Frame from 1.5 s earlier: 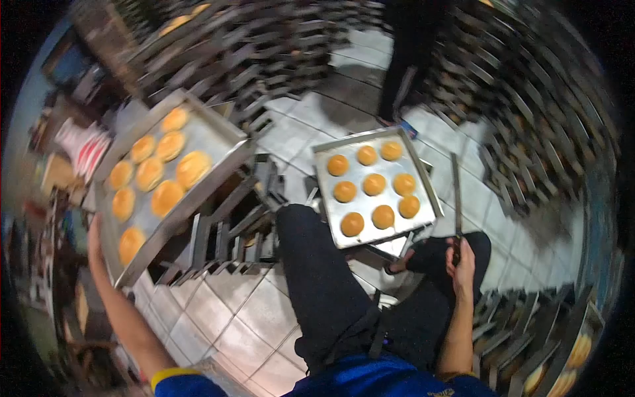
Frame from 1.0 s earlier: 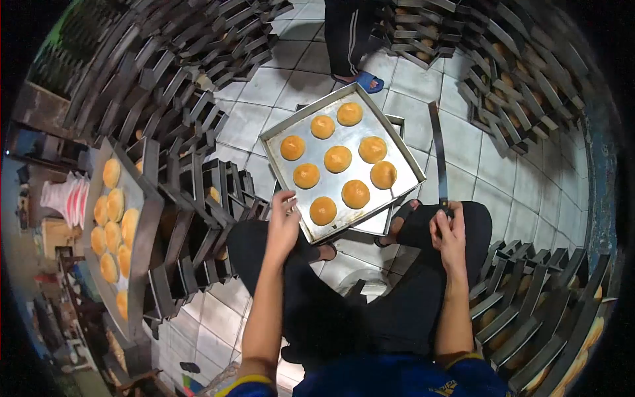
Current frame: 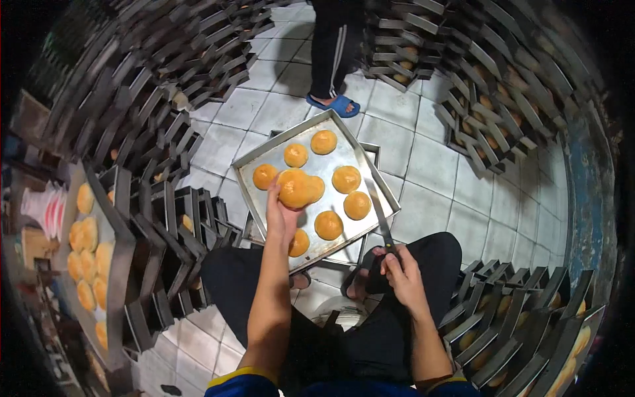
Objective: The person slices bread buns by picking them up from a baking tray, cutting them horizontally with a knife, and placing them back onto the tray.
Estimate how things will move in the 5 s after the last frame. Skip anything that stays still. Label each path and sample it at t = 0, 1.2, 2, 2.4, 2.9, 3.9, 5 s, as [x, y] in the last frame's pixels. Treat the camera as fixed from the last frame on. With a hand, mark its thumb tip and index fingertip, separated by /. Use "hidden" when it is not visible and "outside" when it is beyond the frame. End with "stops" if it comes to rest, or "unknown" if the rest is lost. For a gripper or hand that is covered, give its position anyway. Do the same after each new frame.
long serrated knife: [377, 206] [301, 286] [321, 282] [319, 278] [309, 296] [312, 259] [307, 266]
golden bread bun: [294, 189] [282, 231] [305, 249] [308, 258] [290, 256] [298, 231] [298, 228]
left hand: [276, 187]/[277, 176] [251, 237]/[265, 213] [277, 243]/[298, 228] [286, 252]/[310, 242] [267, 250]/[293, 238] [277, 236]/[286, 212] [296, 238]/[290, 216]
right hand: [388, 256]/[382, 255] [334, 346]/[341, 336] [347, 341]/[355, 335] [343, 328]/[352, 324] [338, 341]/[348, 337] [334, 308]/[336, 303] [327, 314]/[333, 309]

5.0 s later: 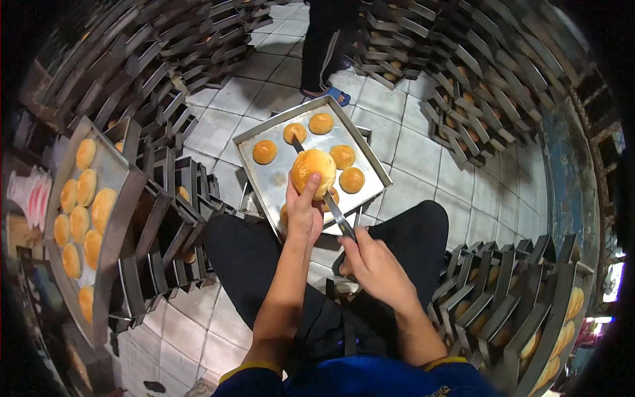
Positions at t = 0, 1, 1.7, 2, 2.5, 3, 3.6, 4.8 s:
long serrated knife: [327, 198] [332, 199] [321, 196] [319, 195] [372, 189] [372, 179] [376, 190] [329, 215]
golden bread bun: [314, 173] [322, 184] [316, 175] [320, 177] [278, 171] [273, 175] stops
golden bread bun: [285, 213] [285, 213] [285, 213] [285, 213] [285, 213] [296, 210] [314, 183] [293, 186]
left hand: [317, 174]/[308, 161] [318, 189]/[322, 168] [319, 176]/[317, 164] [322, 175]/[320, 165] [284, 165]/[268, 165] [292, 217]/[275, 215] [307, 186]/[292, 174] [276, 174]/[290, 166]
right hand: [348, 243]/[350, 244] [361, 226]/[365, 236] [341, 228]/[344, 234] [341, 227]/[346, 233] [393, 222]/[389, 232] [393, 208]/[386, 217] [393, 232]/[391, 238] [358, 270]/[366, 269]

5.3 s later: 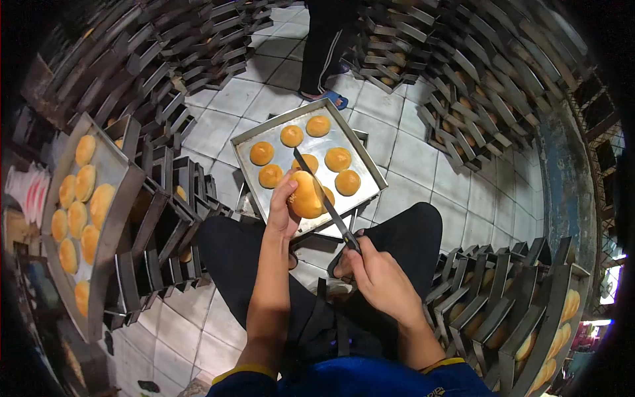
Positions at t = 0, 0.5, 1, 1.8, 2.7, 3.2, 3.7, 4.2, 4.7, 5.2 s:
long serrated knife: [328, 204] [326, 218] [322, 209] [314, 198] [308, 205] [327, 220] [388, 197] [394, 195] [355, 205] [334, 214]
golden bread bun: [306, 195] [293, 192] [305, 192] [309, 186] [302, 179] [285, 173] [287, 201] stops
golden bread bun: [326, 199] [326, 199] [326, 199] [326, 199] [326, 199] [326, 199] [326, 199] [325, 196] [286, 163] [280, 173]
left hand: [293, 181]/[303, 170] [282, 179]/[297, 168] [289, 179]/[303, 169] [291, 176]/[304, 170] [282, 174]/[297, 165] [271, 166]/[278, 163] [317, 199]/[305, 186] [329, 202]/[316, 188] [267, 167]/[274, 148] [258, 167]/[271, 153]
right hand: [352, 254]/[360, 254] [353, 262]/[360, 264] [343, 252]/[352, 255] [331, 237]/[339, 238] [327, 238]/[331, 242] [358, 249]/[358, 258] [407, 227]/[397, 236] [404, 233]/[404, 232] [388, 257]/[390, 239] [381, 269]/[380, 252]

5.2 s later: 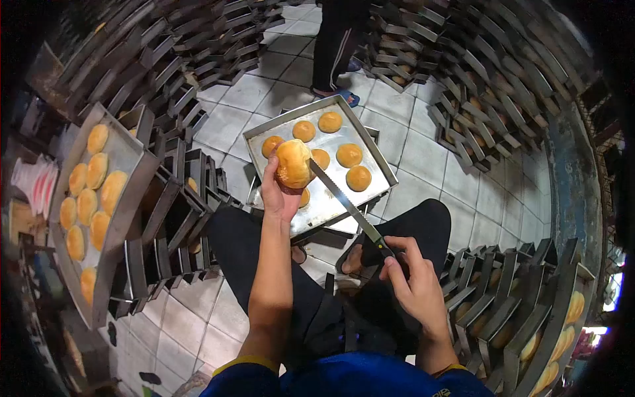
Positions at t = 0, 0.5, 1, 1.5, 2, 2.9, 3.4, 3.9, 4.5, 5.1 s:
long serrated knife: [347, 203] [356, 210] [354, 214] [348, 215] [356, 197] [357, 192] [351, 203] [347, 204] [378, 226] [405, 196]
golden bread bun: [294, 164] [303, 169] [308, 169] [304, 167] [312, 161] [339, 173] [329, 174] [329, 170] [306, 164] [325, 188]
left hand: [272, 157]/[285, 144] [289, 162]/[292, 148] [295, 163]/[298, 150] [288, 159]/[297, 151] [293, 158]/[304, 150] [326, 168]/[331, 153] [318, 167]/[325, 152] [318, 162]/[323, 155] [295, 158]/[299, 154] [313, 159]/[299, 161]
right hand: [392, 258]/[391, 242] [399, 259]/[398, 244] [392, 256]/[390, 243] [386, 258]/[384, 243] [384, 247]/[383, 231] [378, 228]/[378, 212] [386, 242]/[384, 227] [372, 239]/[371, 226] [413, 257]/[409, 247] [429, 233]/[426, 224]

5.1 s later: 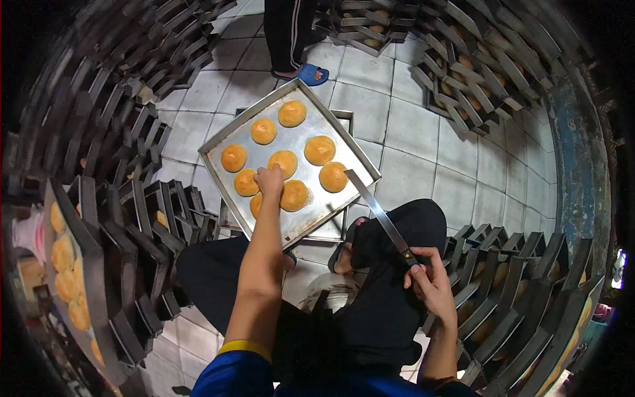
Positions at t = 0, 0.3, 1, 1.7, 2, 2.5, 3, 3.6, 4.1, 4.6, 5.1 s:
long serrated knife: [383, 218] [381, 213] [320, 255] [314, 268] [288, 278] [291, 284] [303, 280] [306, 271] [308, 252] [289, 262] [296, 270]
golden bread bun: [283, 164] [288, 160] [231, 225] [227, 242] [226, 243] [230, 247] [254, 267] [277, 281] [267, 231] [253, 237] [270, 243]
left hand: [277, 165]/[264, 168] [290, 166]/[275, 163] [234, 211]/[238, 182] [220, 210]/[237, 186] [218, 218]/[227, 192] [220, 221]/[228, 193] [238, 233]/[257, 208] [263, 256]/[287, 213] [249, 214]/[263, 185] [241, 218]/[256, 192] [258, 230]/[275, 197]
right hand: [415, 266]/[412, 252] [410, 262]/[409, 248] [365, 312]/[365, 288] [359, 330]/[360, 305] [340, 340]/[339, 315] [343, 350]/[342, 326] [352, 338]/[349, 315] [349, 324]/[344, 300] [341, 309]/[341, 279] [330, 320]/[329, 292] [339, 322]/[334, 297]

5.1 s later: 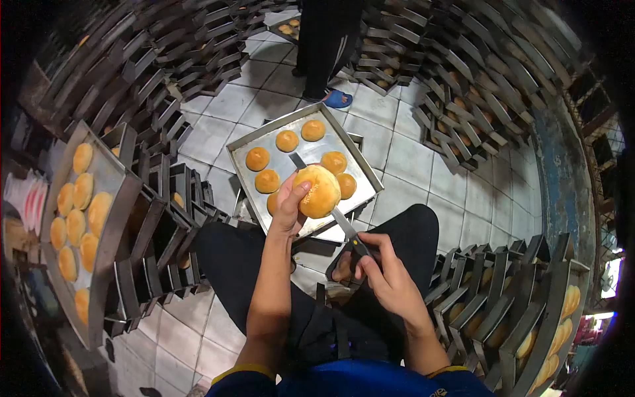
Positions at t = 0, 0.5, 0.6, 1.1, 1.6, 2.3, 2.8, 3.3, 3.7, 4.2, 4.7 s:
long serrated knife: [334, 211] [338, 208] [332, 202] [325, 203] [366, 220] [403, 192] [407, 193] [361, 202] [351, 223] [358, 234] [362, 241]
golden bread bun: [316, 191] [323, 185] [320, 183] [316, 179] [295, 165] stops
golden bread bun: [345, 186] [345, 186] [345, 186] [345, 186] [345, 186] [348, 181] [360, 168] [311, 164] [292, 184] [302, 196] [310, 200]
left hand: [306, 183]/[316, 168] [315, 177]/[321, 168] [313, 176]/[319, 167] [306, 172]/[309, 164] [289, 156]/[285, 153] [344, 189]/[328, 190] [358, 175]/[346, 168] [288, 161]/[298, 148] [275, 176]/[286, 160] [287, 184]/[301, 172] [293, 187]/[307, 175]
right hand: [365, 257]/[361, 239] [362, 243]/[358, 227] [358, 242]/[355, 225] [351, 240]/[346, 224] [400, 255]/[394, 240] [420, 233]/[418, 221] [421, 233]/[419, 221] [395, 251]/[390, 235] [395, 268]/[389, 253] [408, 271]/[397, 256] [408, 272]/[396, 256]

